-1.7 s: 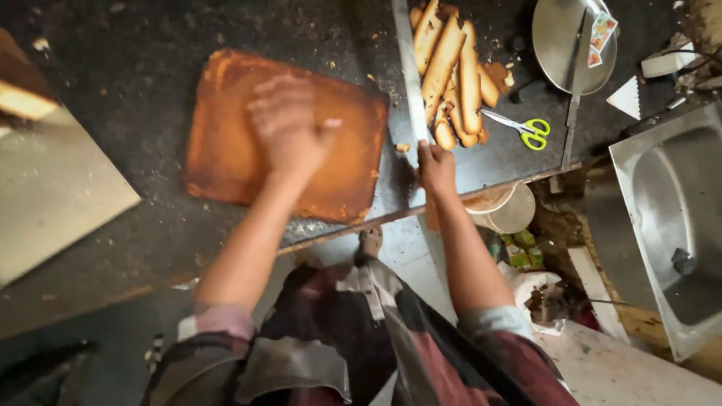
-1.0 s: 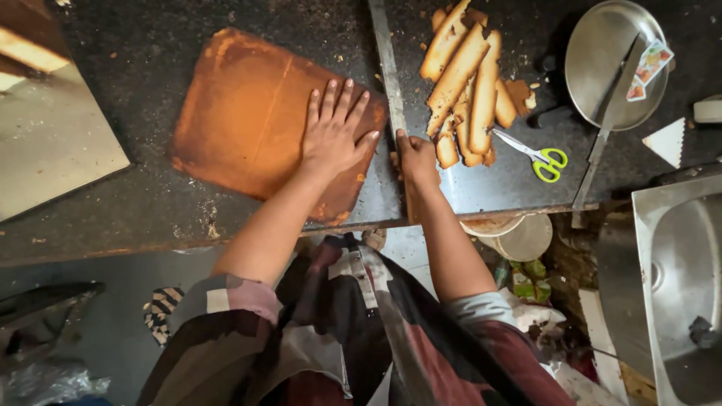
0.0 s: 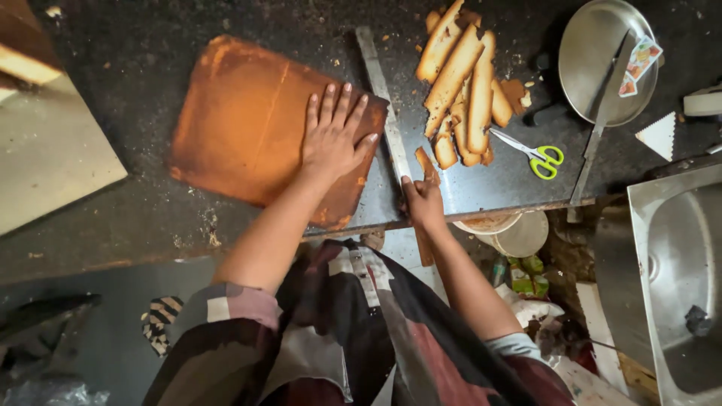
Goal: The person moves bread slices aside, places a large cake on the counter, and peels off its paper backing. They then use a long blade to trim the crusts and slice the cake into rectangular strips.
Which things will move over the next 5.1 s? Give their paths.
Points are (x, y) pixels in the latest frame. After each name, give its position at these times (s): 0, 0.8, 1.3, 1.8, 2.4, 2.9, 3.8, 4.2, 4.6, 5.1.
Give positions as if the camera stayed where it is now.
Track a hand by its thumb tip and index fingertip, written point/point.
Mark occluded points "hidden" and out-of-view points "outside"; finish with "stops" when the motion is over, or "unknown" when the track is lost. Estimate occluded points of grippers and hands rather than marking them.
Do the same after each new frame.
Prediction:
large rectangular sponge cake: (279, 131) (272, 118) (271, 116) (274, 114) (281, 111) (275, 115) (267, 93) (259, 95) (282, 79) (280, 89)
long knife with wooden handle: (395, 144) (391, 160) (379, 185) (372, 154) (374, 117) (343, 146) (398, 183) (383, 188) (384, 173) (371, 180)
left hand: (375, 133)/(364, 91) (363, 137)/(352, 96) (358, 137)/(339, 96) (349, 149)/(329, 109) (350, 209)/(341, 152) (342, 209)/(338, 145) (362, 157)/(354, 119) (355, 150)/(344, 111) (350, 149)/(341, 107) (350, 152)/(337, 108)
right hand: (403, 173)/(411, 150) (403, 186)/(404, 206) (399, 219)/(401, 240) (389, 187)/(395, 208) (394, 158)/(399, 180) (378, 188)/(390, 205) (412, 209)/(417, 227) (408, 228)/(411, 247) (396, 204)/(400, 224) (386, 217)/(389, 238)

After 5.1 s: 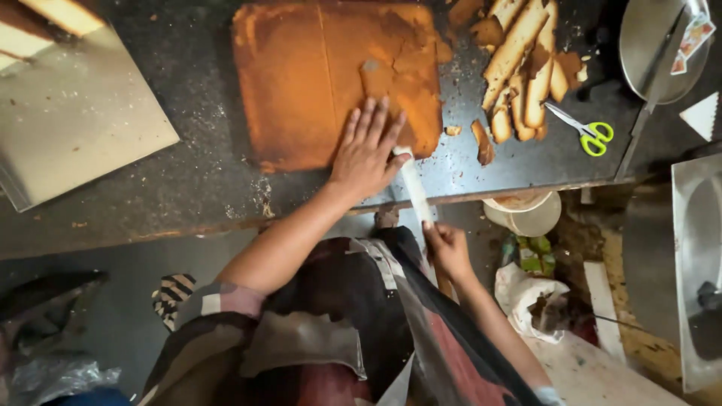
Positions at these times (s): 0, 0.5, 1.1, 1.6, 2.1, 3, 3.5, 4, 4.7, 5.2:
large rectangular sponge cake: (337, 85) (342, 82) (349, 83) (342, 83) (351, 77) (355, 86) (359, 79) (351, 83) (355, 68) (346, 93)
long knife with wooden handle: (411, 178) (384, 133) (382, 160) (361, 169) (344, 141) (340, 130) (331, 151) (331, 181) (465, 97) (447, 65)
left hand: (403, 150)/(393, 105) (374, 144)/(360, 105) (354, 145)/(337, 106) (343, 137)/(319, 97) (335, 143)/(312, 104) (329, 149)/(304, 112) (330, 153)/(307, 115) (328, 151)/(302, 115) (299, 15)/outside (285, 136)/(255, 130)
right hand: (425, 216)/(427, 236) (397, 171)/(403, 194) (398, 202)/(401, 220) (385, 204)/(388, 222) (362, 174)/(375, 187) (362, 167)/(373, 186) (354, 180)/(367, 191) (366, 214)/(378, 226) (464, 137)/(467, 149) (440, 109)/(443, 111)

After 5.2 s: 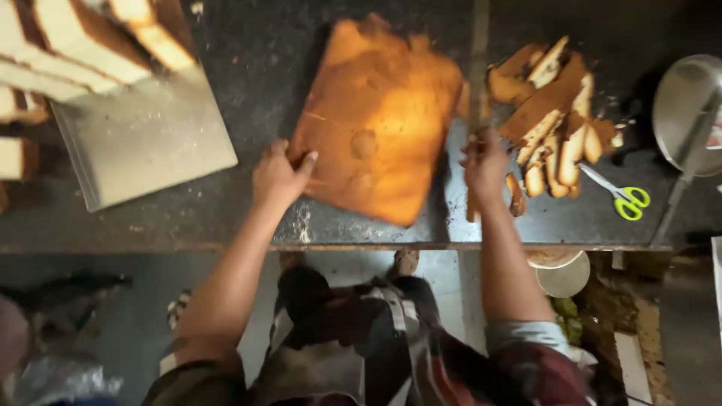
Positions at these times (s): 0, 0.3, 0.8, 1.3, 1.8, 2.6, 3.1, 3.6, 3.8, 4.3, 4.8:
large rectangular sponge cake: (376, 122) (360, 119) (362, 106) (363, 103) (366, 105) (359, 113) (370, 106) (373, 112) (360, 136) stops
long knife with wooden handle: (477, 101) (383, 174) (413, 141) (381, 153) (368, 159) (336, 195) (376, 180) (471, 144) (453, 144) (439, 188) (415, 175)
left hand: (314, 157)/(288, 150) (340, 204)/(321, 194) (395, 181)/(388, 139) (393, 174)/(384, 134) (394, 172)/(385, 133) (391, 174)/(382, 138) (298, 59)/(271, 39) (313, 110)/(270, 78) (332, 182)/(287, 141) (408, 177)/(405, 139) (407, 176)/(404, 139)
right hand: (468, 143)/(470, 146) (435, 225)/(436, 223) (423, 178)/(421, 196) (402, 193)/(413, 205) (393, 200)/(402, 213) (374, 230)/(385, 236) (406, 219)/(414, 227) (454, 187)/(451, 194) (451, 191)/(451, 208) (438, 225)/(437, 242) (421, 211)/(424, 227)

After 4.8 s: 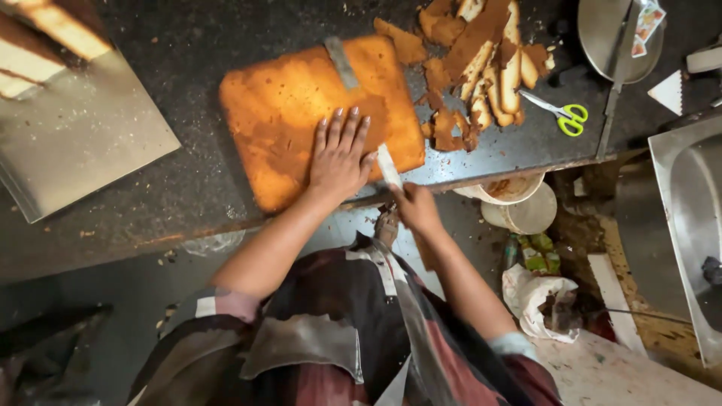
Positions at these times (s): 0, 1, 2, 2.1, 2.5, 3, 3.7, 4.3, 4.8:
large rectangular sponge cake: (323, 120) (327, 103) (323, 98) (323, 102) (341, 111) (310, 108) (321, 107) (266, 73) (266, 73)
long knife with wooden handle: (382, 152) (360, 130) (361, 161) (360, 185) (359, 194) (324, 199) (345, 165) (410, 101) (503, 67)
left hand: (374, 153)/(365, 115) (366, 158)/(355, 120) (328, 154)/(300, 116) (329, 153)/(301, 115) (340, 158)/(316, 121) (313, 159)/(287, 123) (322, 150)/(296, 110) (406, 136)/(392, 89) (477, 161)/(490, 105)
right hand: (394, 186)/(400, 202) (381, 170)/(388, 186) (384, 201)/(391, 214) (384, 217)/(392, 230) (377, 211)/(384, 218) (346, 219)/(361, 229) (369, 195)/(370, 210) (403, 162)/(407, 155) (465, 173)/(462, 150)

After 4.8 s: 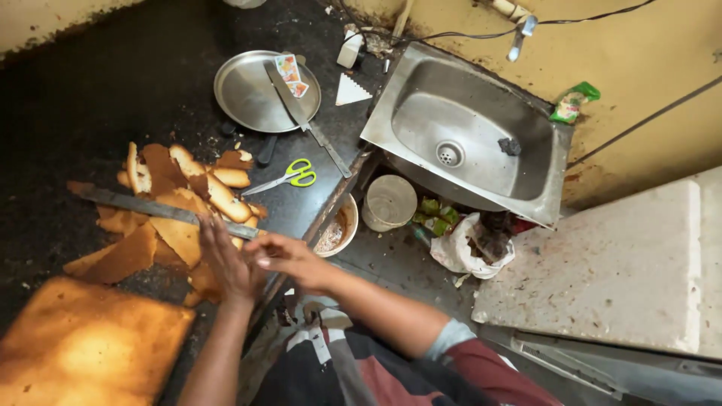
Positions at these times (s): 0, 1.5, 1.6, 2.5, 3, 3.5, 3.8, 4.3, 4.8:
large rectangular sponge cake: (90, 350) (90, 350) (90, 350) (176, 301) (93, 354) (154, 233) stops
long knife with wooden handle: (175, 212) (200, 179) stops
left hand: (260, 249)/(219, 218) (323, 166)/(301, 128) (293, 176)/(258, 146) (111, 352)/(122, 357) (116, 327)/(105, 327) (289, 199)/(286, 194) (304, 150)/(290, 135) (347, 153)/(319, 129) (378, 158)/(351, 126)
right hand: (263, 265)/(249, 250) (314, 187)/(282, 181) (310, 175)/(275, 171) (183, 238)/(187, 219) (195, 264)/(155, 249) (295, 204)/(285, 201) (337, 185)/(311, 170) (425, 130)/(392, 138) outside

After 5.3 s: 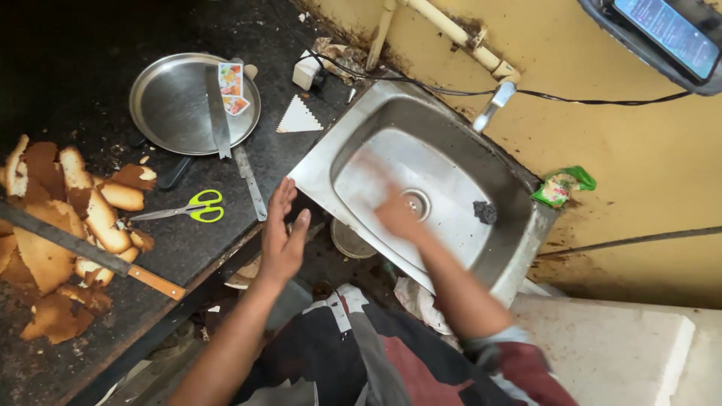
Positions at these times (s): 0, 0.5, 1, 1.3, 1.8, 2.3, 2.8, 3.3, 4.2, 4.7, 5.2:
large rectangular sponge cake: outside outside outside outside outside outside (31, 379) outside (34, 395) (36, 394) outside
long knife with wooden handle: (85, 250) (85, 250) (85, 250) (85, 250) (85, 250) (163, 234) outside outside outside outside outside
left hand: (305, 214)/(283, 180) (270, 225)/(258, 194) (276, 222)/(279, 202) (317, 241)/(293, 194) (214, 290)/(210, 268) (93, 342)/(59, 343) (75, 295)/(40, 294) (99, 289)/(58, 279) (59, 260)/(63, 254) (79, 260)/(69, 253) (81, 309)/(56, 297)
right hand: (360, 202)/(363, 175) (280, 259)/(271, 217) (286, 272)/(280, 217) (298, 270)/(282, 238) (254, 313)/(228, 276) (281, 225)/(273, 208) (177, 318)/(175, 295) (149, 314)/(148, 302) (160, 318)/(164, 302) (157, 318)/(163, 306) (145, 331)/(141, 313)

